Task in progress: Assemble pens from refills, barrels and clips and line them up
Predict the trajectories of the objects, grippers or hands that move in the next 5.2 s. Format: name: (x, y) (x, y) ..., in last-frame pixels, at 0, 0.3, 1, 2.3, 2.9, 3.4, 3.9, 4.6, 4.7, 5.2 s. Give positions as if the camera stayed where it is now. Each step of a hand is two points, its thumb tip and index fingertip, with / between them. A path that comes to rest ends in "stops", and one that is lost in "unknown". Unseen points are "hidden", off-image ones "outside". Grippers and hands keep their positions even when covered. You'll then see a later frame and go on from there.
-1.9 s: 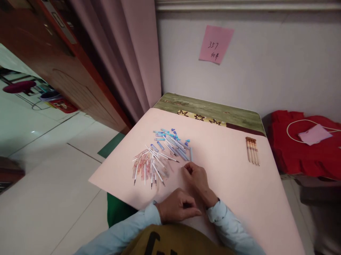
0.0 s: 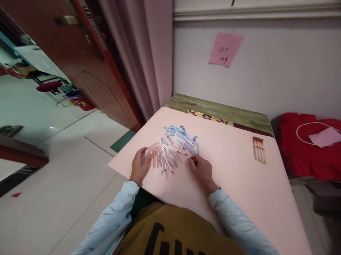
left hand: (150, 155)/(147, 149) (147, 154)/(147, 149) (150, 155)/(148, 152) (146, 153)/(144, 150) (145, 160)/(143, 163) (143, 157)/(142, 155) (151, 140)/(152, 139) (156, 139)/(156, 139) (154, 141)/(154, 140) (164, 154)/(166, 151)
right hand: (191, 159)/(191, 161) (191, 160)/(190, 161) (190, 161)/(190, 162) (190, 162)/(190, 163) (190, 161)/(190, 164) (191, 161)/(190, 163) (191, 161)/(190, 163) (197, 151)/(201, 152) (196, 152)/(201, 152) (200, 151)/(201, 151)

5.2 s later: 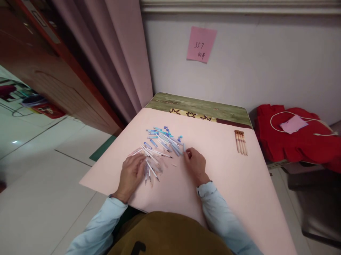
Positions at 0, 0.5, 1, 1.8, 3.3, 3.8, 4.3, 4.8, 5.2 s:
left hand: (144, 163)/(147, 159) (175, 155)/(178, 146) (175, 158)/(177, 146) (176, 189)/(180, 187) stops
right hand: (186, 153)/(186, 153) (185, 153)/(186, 154) (187, 153)/(187, 154) (184, 154)/(184, 152) (196, 154)/(193, 152) (192, 154)/(190, 154) (193, 155)/(191, 154) (190, 154)/(190, 153) (187, 157)/(187, 154)

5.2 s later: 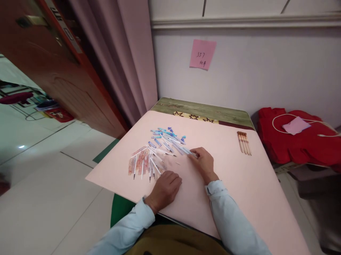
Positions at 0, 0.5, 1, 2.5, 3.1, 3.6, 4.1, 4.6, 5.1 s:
light blue pen barrel: (187, 151) (188, 152) (190, 152) (187, 150) (197, 143) (202, 138) (197, 139) (197, 139) (194, 137)
left hand: (179, 183)/(183, 183) (178, 181)/(182, 180) (179, 182)/(184, 179) (158, 159)/(160, 158) (135, 143)/(136, 144) (139, 137)/(137, 136) (153, 136)/(156, 135) (161, 138)/(162, 140) (161, 138)/(163, 140)
right hand: (191, 155)/(191, 153) (192, 156)/(190, 151) (193, 155)/(190, 151) (191, 153)/(190, 153) (200, 147)/(200, 145) (202, 142)/(204, 141) (198, 143)/(199, 142) (198, 143)/(198, 142) (199, 139)/(194, 140)

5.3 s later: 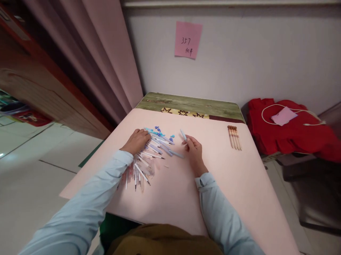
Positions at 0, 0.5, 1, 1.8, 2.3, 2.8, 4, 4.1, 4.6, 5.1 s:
light blue pen barrel: (183, 135) (182, 138) (180, 139) (183, 139) (185, 138) (179, 138) (176, 142) (176, 142) (188, 142) (188, 142)
white pen refill: hidden hidden hidden (166, 132) (168, 135) (167, 136) (170, 140) hidden hidden hidden
left hand: (148, 141)/(149, 143) (149, 141)/(150, 143) (147, 145)/(152, 143) (160, 131)/(161, 132) (161, 132)/(161, 135) (162, 133)/(162, 136) (171, 139)/(172, 135) (172, 139)/(170, 134) (186, 151)/(189, 145) (181, 197)/(186, 194)
right hand: (188, 139)/(184, 137) (187, 141)/(185, 140) (185, 142)/(183, 140) (191, 137)/(190, 137) (192, 136)/(191, 137) (185, 138)/(184, 138) (179, 143)/(179, 142) (179, 144)/(180, 142) (192, 144)/(191, 144) (193, 145)/(194, 143)

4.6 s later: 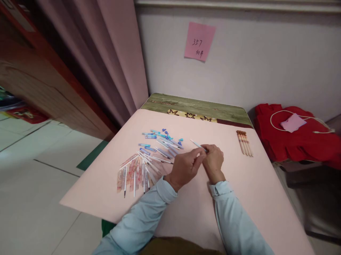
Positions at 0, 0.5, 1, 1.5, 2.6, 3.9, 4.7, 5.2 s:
blue pen barrel: (186, 159) (186, 159) (186, 159) (186, 159) (186, 150) (191, 154) stops
left hand: (203, 156)/(205, 150) (204, 210)/(207, 205) (138, 155)/(140, 155) (138, 149)/(139, 151) unknown
right hand: (203, 148)/(202, 148) (205, 149)/(205, 147) (218, 145)/(216, 144) (209, 146)/(207, 145) (193, 156)/(192, 155) (222, 150)/(219, 146) (207, 150)/(207, 148) (202, 148)/(199, 148)

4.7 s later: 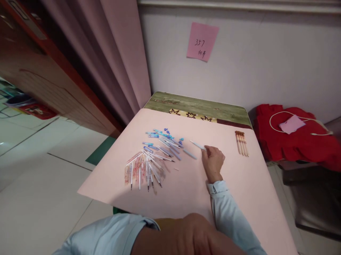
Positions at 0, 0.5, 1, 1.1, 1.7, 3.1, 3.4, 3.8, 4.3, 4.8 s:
blue pen barrel: (190, 155) (190, 155) (190, 155) (188, 152) (189, 149) (182, 154) (182, 153) (185, 155) stops
blue pen cap with clip: (148, 144) (148, 144) (148, 144) (148, 144) (148, 144) (148, 144) (148, 144) (150, 140) (171, 149) (170, 149)
right hand: (205, 150)/(205, 148) (200, 149)/(198, 148) (197, 151)/(195, 151) (194, 153)/(194, 152) (191, 153)/(191, 153) (190, 156)/(189, 155) (190, 156)/(189, 155) (190, 155)/(189, 155) (192, 154)/(190, 156) (204, 150)/(204, 145)

